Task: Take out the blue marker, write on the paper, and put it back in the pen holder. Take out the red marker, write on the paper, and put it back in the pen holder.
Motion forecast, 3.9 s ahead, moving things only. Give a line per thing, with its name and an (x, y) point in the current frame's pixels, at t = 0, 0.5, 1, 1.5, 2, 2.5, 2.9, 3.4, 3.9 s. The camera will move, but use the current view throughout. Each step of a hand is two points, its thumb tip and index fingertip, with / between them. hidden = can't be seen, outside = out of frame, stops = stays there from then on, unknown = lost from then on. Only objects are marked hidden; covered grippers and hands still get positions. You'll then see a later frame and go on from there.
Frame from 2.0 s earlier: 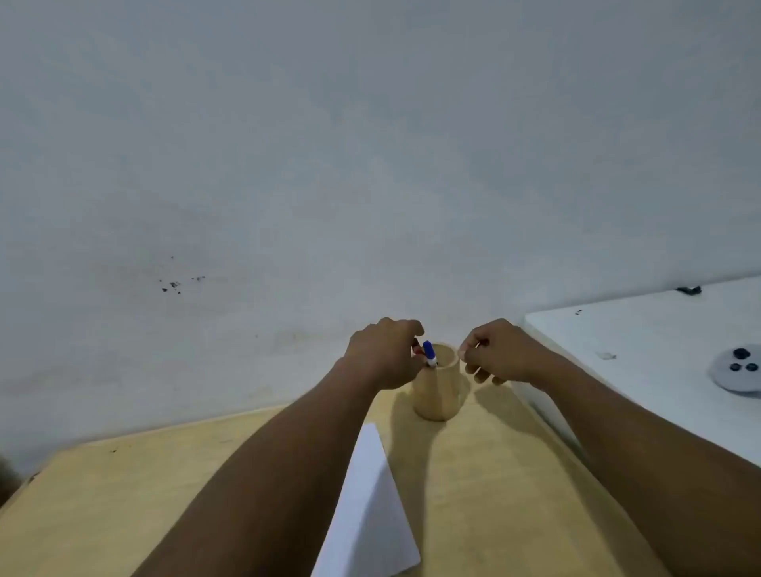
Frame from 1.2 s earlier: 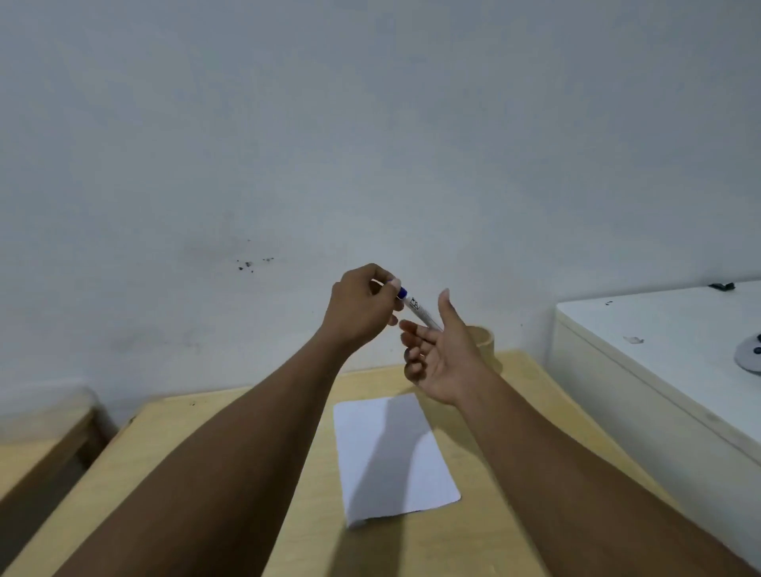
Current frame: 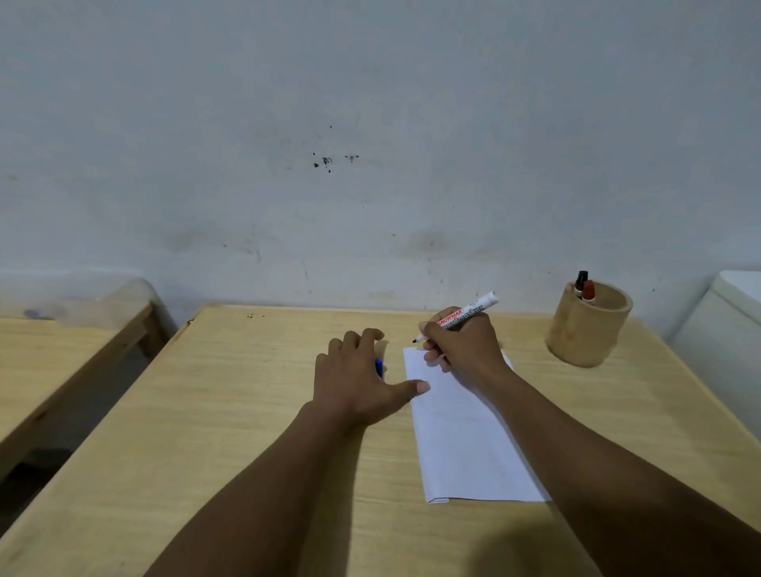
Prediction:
blue marker: (458, 318) (447, 327) (499, 304) (572, 274) (591, 275) (602, 278) (597, 297) stops
red marker: (587, 294) (587, 294) (587, 294) (587, 294) (587, 294) (587, 294) (579, 284) (568, 271) (555, 257)
blue marker cap: (379, 366) (378, 367) (368, 358) (479, 273) (529, 272) (577, 245) (597, 288) stops
red marker cap: (589, 289) (589, 289) (589, 289) (589, 289) (589, 289) (589, 289) (578, 275) (563, 256) (545, 233)
left hand: (427, 379)/(382, 336) (426, 384)/(382, 344) (384, 362)/(380, 369) (483, 259)/(478, 273) (536, 260)/(527, 272) (604, 248)/(582, 247) (591, 290)/(593, 281) (574, 289)/(580, 285) (552, 211)/(537, 229)
right hand: (424, 327)/(428, 332) (414, 340)/(417, 343) (463, 301)/(461, 307) (527, 264)/(521, 274) (549, 253)/(532, 276) (666, 286)/(655, 319) (646, 306)/(634, 327) (607, 307)/(598, 324) (569, 245)/(529, 273)

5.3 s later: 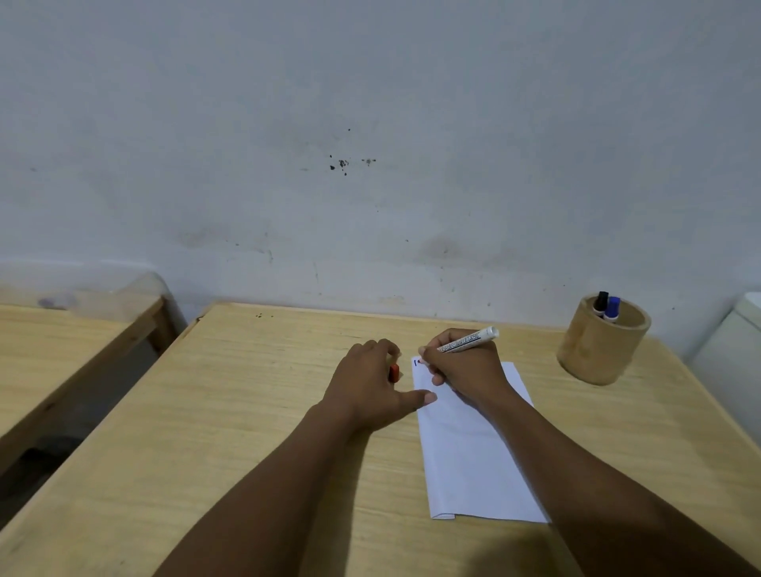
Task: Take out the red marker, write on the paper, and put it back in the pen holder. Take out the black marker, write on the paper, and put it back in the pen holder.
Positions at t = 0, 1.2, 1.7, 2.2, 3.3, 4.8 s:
red marker: (461, 344) (618, 299) (613, 277) (641, 278) (612, 300) (612, 300)
black marker: (599, 306) (599, 306) (599, 306) (599, 306) (478, 280) (465, 344)
red marker cap: (394, 372) (545, 289) (568, 258) (649, 245) (613, 283) (613, 283)
black marker cap: (601, 301) (601, 301) (601, 301) (601, 301) (366, 279) (387, 366)
left hand: (435, 394)/(402, 354) (545, 281)/(541, 290) (570, 240)/(569, 258) (588, 294)/(602, 272) (360, 266)/(367, 294) (430, 389)/(394, 357)
right hand: (423, 353)/(429, 358) (587, 286)/(583, 293) (660, 281)/(680, 298) (626, 290)/(633, 284) (483, 270)/(472, 278) (431, 354)/(435, 356)

